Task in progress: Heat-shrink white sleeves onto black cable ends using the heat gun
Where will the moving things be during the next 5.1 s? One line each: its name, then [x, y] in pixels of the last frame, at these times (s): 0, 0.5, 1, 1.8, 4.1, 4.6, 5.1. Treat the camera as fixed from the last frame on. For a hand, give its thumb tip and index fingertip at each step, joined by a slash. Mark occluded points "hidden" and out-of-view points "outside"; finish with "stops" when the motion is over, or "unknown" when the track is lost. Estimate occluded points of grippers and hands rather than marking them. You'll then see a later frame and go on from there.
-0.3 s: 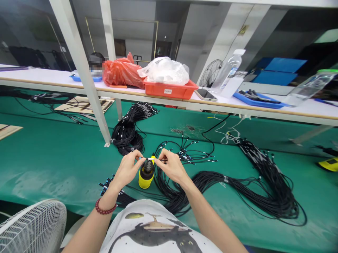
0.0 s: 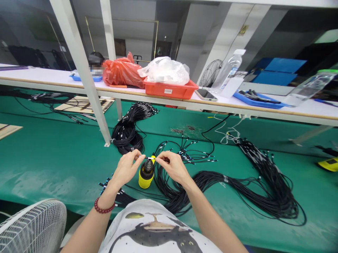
black cable with white sleeve: [150, 158] [150, 158] [149, 158] [149, 158] hidden hidden [154, 177]
right hand: [157, 158]/[156, 163] [158, 158]/[156, 162] [158, 159]/[156, 162] [156, 160]/[156, 163] [164, 186]/[165, 184] [178, 189]/[176, 186] [163, 186]/[158, 175]

